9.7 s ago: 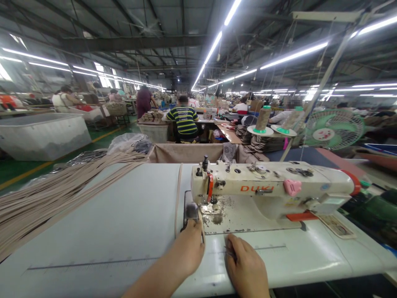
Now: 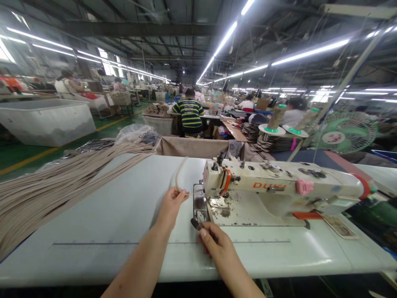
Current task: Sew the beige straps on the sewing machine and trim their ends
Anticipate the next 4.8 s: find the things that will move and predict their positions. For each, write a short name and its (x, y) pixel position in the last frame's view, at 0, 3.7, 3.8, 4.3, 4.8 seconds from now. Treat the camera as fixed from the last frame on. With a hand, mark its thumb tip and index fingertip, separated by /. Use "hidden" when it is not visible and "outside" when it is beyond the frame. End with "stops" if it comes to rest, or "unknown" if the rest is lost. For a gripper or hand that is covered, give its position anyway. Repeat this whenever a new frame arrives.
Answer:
beige strap: (209, 213) hidden hidden hidden (213, 229)
dark metal thread snips: (197, 225) hidden hidden hidden (230, 241)

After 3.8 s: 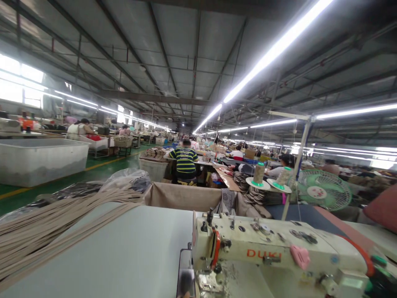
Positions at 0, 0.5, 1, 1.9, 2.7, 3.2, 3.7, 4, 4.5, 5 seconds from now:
beige strap: hidden hidden outside outside (192, 277) (188, 250) (185, 228) (176, 231) (172, 242) (174, 255)

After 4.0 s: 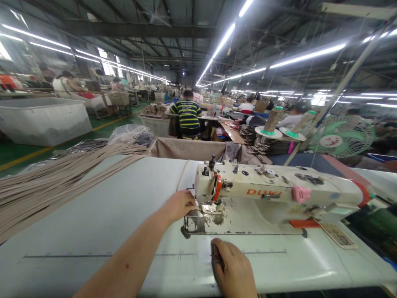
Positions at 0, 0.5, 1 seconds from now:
beige strap: (182, 175) (178, 184) (181, 192)
left hand: (193, 206)/(194, 208) (192, 214)/(195, 216) (201, 231)/(203, 225)

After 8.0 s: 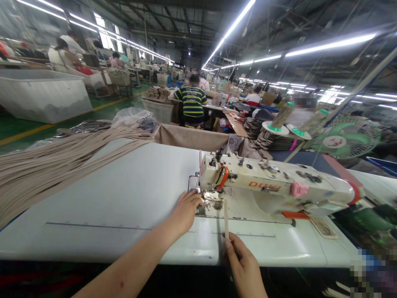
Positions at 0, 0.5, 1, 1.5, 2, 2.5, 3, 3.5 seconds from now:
beige strap: (200, 170) hidden hidden hidden (194, 164) (173, 169) (159, 175) (155, 179)
beige strap: (226, 223) (205, 222) (204, 213) (204, 212) (205, 216) (203, 208) stops
dark metal thread snips: hidden (216, 246) (211, 236) (210, 231) (218, 230) (189, 217) (177, 212) (188, 218)
left hand: (192, 207)/(203, 206) (199, 185)/(203, 177) unknown
right hand: (225, 240)/(221, 233) (209, 240)/(208, 222) (207, 233)/(204, 219) (207, 230)/(205, 217) (213, 226)/(212, 217) (193, 218)/(185, 224) (180, 206)/(174, 218) (180, 221)/(188, 225)

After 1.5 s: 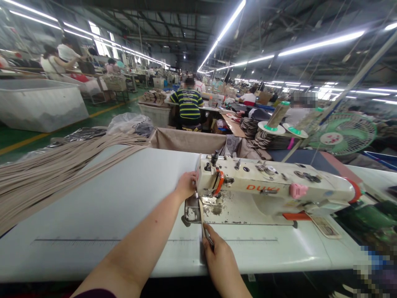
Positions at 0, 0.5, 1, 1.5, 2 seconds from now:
beige strap: hidden (191, 168) (168, 175) (153, 182) (149, 186)
dark metal thread snips: (209, 238) (217, 237) (186, 224) (173, 220) (185, 225)
left hand: (199, 183)/(201, 180) (192, 177)/(190, 181) (175, 198)/(170, 198) (157, 219)/(155, 216) (145, 229)/(145, 228)
right hand: (206, 237)/(204, 223) (212, 233)/(210, 223) (190, 226)/(183, 232) (176, 213)/(170, 226) (177, 229)/(185, 233)

